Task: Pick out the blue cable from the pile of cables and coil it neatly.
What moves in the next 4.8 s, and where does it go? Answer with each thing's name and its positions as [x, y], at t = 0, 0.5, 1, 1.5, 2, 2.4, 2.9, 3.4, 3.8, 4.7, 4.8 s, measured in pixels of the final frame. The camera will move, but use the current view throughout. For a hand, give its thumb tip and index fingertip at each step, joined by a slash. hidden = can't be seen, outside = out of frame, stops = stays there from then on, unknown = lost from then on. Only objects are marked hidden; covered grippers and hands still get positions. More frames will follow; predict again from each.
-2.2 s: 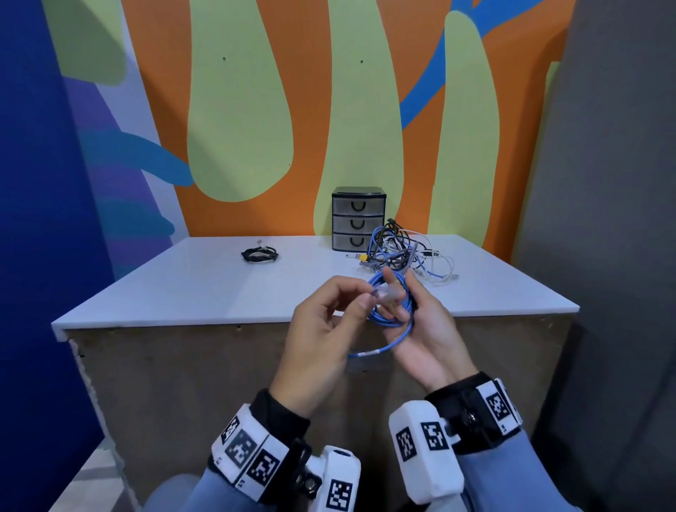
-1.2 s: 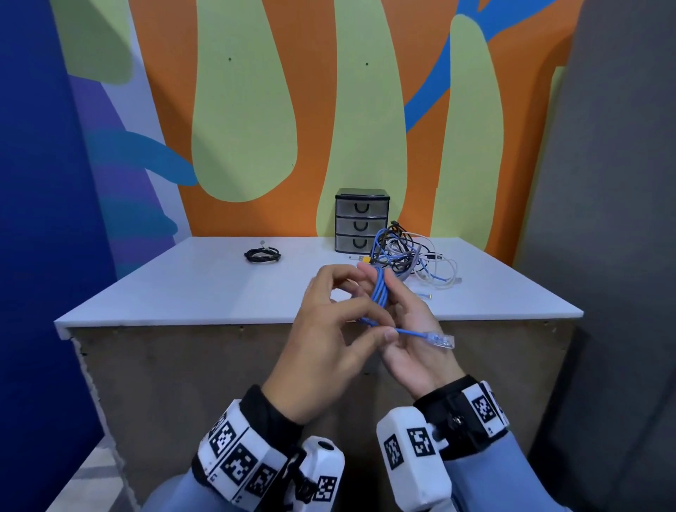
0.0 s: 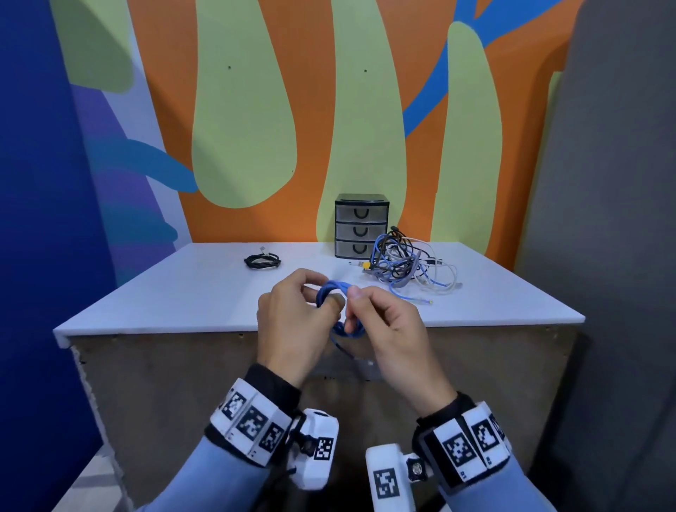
blue network cable: [338, 304] [364, 283] [366, 277] [364, 285] [359, 300] [366, 301] [343, 306] [367, 295] [356, 298] [325, 280] [304, 268]
left hand: [337, 294]/[332, 289] [348, 302]/[338, 283] [366, 324]/[371, 313] [355, 297]/[352, 300] [340, 288]/[347, 287] [345, 294]/[347, 281] [338, 299]/[345, 287] [308, 282]/[282, 264] [351, 311]/[353, 301] [326, 262]/[319, 260] [303, 251]/[293, 249]
right hand: [352, 292]/[350, 326] [394, 269]/[380, 278] [391, 266]/[372, 267] [381, 269]/[364, 274] [358, 284]/[355, 273] [396, 264]/[368, 271] [371, 271]/[343, 274] [397, 270]/[382, 264] [372, 264]/[352, 269] [337, 275]/[347, 255] [358, 258]/[367, 243]

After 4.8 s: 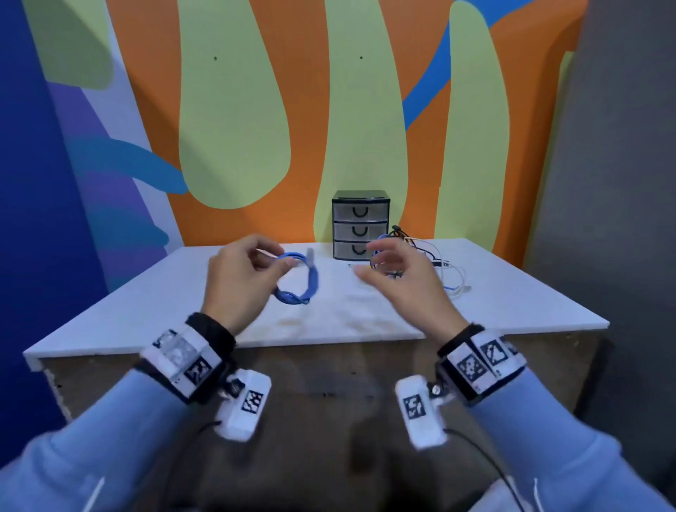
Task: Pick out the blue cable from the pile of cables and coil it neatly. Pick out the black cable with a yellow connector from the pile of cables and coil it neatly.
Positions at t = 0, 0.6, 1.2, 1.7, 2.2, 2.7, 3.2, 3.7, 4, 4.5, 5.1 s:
blue network cable: [296, 279] [263, 273] stops
tangled pile of cables: [423, 257] [390, 260] [368, 269] [370, 267] [365, 229] [359, 232] [359, 237] [356, 243] [353, 246] [354, 246] [366, 251]
black cable with yellow connectors: [368, 270] [363, 269] [340, 288] [336, 288] [340, 246] [341, 247] [342, 250] [354, 227] [362, 223] [336, 214] [343, 213]
left hand: [294, 259]/[283, 258] [262, 262]/[250, 267] [352, 251]/[346, 254] [304, 250]/[295, 231] [333, 224]/[336, 226] [345, 227]/[341, 229] [350, 228]/[349, 229] [342, 229]/[335, 235] [338, 233]/[348, 211] [339, 197]/[336, 203] [326, 195]/[310, 204]
right hand: [356, 266]/[366, 249] [391, 260]/[401, 248] [367, 269]/[386, 275] [369, 259]/[386, 270] [367, 216]/[388, 228] [360, 226]/[370, 217] [358, 228]/[355, 224] [374, 212]/[375, 213] [382, 205]/[383, 206] [351, 233]/[359, 231] [387, 241]/[377, 232]

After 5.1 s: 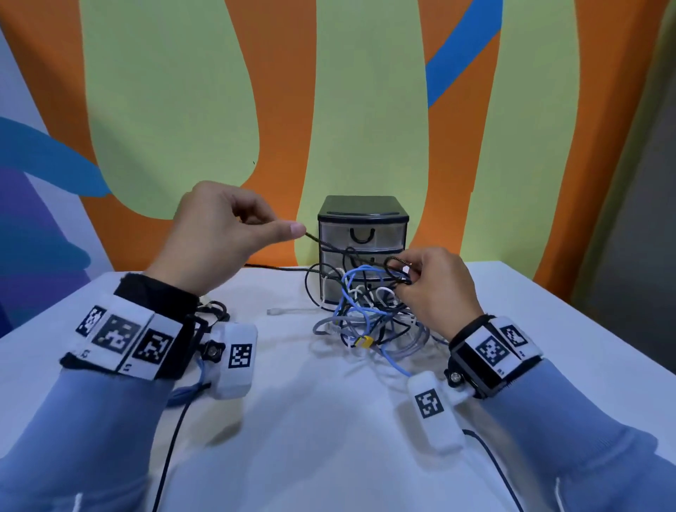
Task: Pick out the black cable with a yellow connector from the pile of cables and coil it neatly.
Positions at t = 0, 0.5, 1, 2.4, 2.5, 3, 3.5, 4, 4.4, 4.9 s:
tangled pile of cables: [372, 311] [386, 306] [386, 308] [366, 312] [365, 309] [359, 309] [306, 311] [313, 320] [359, 304] [367, 308]
black cable with yellow connectors: [333, 248] [338, 238] [367, 286] [401, 232] [406, 227] [428, 271] [422, 293] [333, 231] [312, 219] [290, 194]
left hand: [301, 221]/[273, 235] [275, 200]/[266, 206] [384, 277]/[385, 250] [351, 254]/[333, 270] [347, 239]/[323, 275] [335, 244]/[318, 269] [290, 210]/[290, 214] [331, 222]/[345, 195] [249, 214]/[266, 189] [193, 136]/[201, 163]
right hand: [404, 286]/[387, 271] [424, 270]/[409, 258] [389, 269]/[391, 260] [455, 215]/[473, 244] [474, 213]/[453, 211] [473, 214]/[452, 234] [416, 254]/[443, 302] [329, 278]/[334, 210] [383, 252]/[368, 255] [387, 250]/[378, 261]

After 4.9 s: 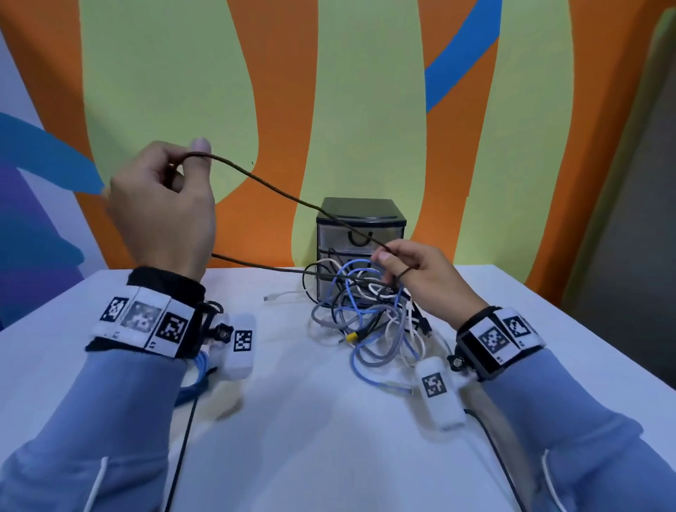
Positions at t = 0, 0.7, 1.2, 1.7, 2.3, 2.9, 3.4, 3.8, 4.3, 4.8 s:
tangled pile of cables: [365, 311] [374, 311] [369, 314] [378, 324] [384, 310] [378, 327] stops
black cable with yellow connectors: [290, 197] [313, 313] [306, 187] [315, 336] [297, 180] [324, 244] [374, 239] [407, 249] [357, 236] [412, 243]
left hand: [196, 138]/[203, 165] [355, 237]/[346, 179] [245, 161]/[262, 191] [359, 301]/[352, 284] [276, 183]/[289, 188] [350, 253]/[342, 235] [338, 233]/[340, 235] [387, 287]/[359, 312] [339, 208]/[324, 234] [398, 292]/[377, 312]
right hand: [384, 254]/[375, 264] [371, 255]/[355, 245] [382, 278]/[356, 269] [361, 287]/[361, 282] [414, 290]/[386, 271] [347, 240]/[346, 267] [376, 230]/[355, 257] [414, 201]/[382, 194] [367, 229]/[345, 261] [419, 209]/[392, 203]

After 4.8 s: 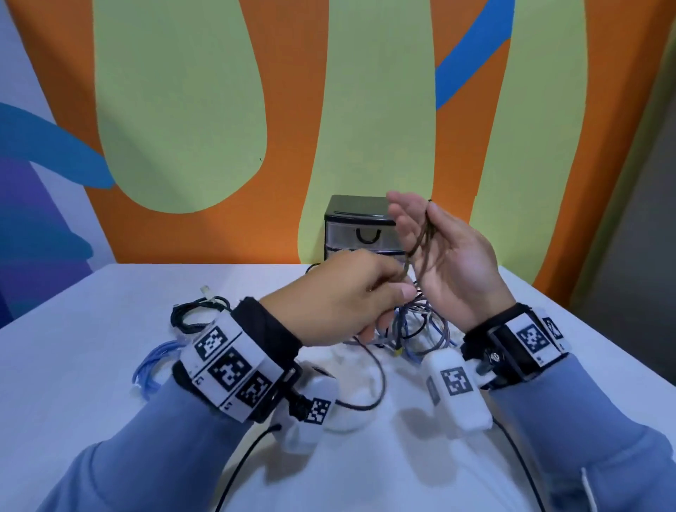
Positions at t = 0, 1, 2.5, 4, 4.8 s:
black cable with yellow connectors: [421, 241] hidden [379, 250] [383, 242] [401, 224]
left hand: [406, 289]/[385, 309] [409, 284]/[401, 301] [374, 234]/[375, 236] [366, 234]/[358, 207] [417, 291]/[398, 252]
right hand: [429, 207]/[402, 200] [393, 238]/[374, 252] [407, 219]/[412, 251] [412, 209]/[407, 242] [426, 197]/[418, 214]

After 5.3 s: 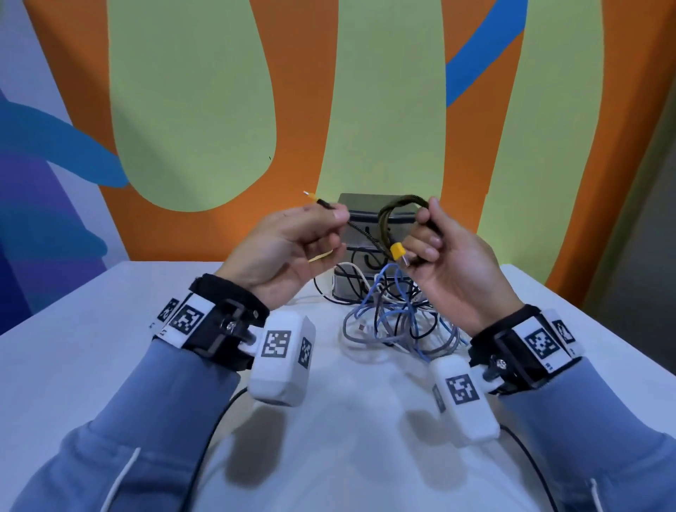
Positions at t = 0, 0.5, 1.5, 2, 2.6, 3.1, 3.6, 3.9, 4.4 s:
black cable with yellow connectors: [401, 227] [381, 246] [389, 237] [382, 255] [355, 235] [355, 238] [368, 240] [367, 244] [359, 228]
left hand: [346, 223]/[344, 219] [375, 251]/[360, 210] [345, 205]/[360, 205] [351, 206]/[366, 217] [336, 199]/[344, 206] [331, 207]/[342, 209] [348, 207]/[361, 214] [350, 207]/[363, 213] [313, 208]/[325, 206]
right hand: [433, 202]/[423, 218] [405, 215]/[400, 239] [421, 207]/[407, 226] [395, 219]/[386, 245] [357, 264]/[356, 253] [369, 246]/[359, 235] [348, 267]/[357, 250] [353, 256]/[346, 259] [366, 256]/[370, 239]

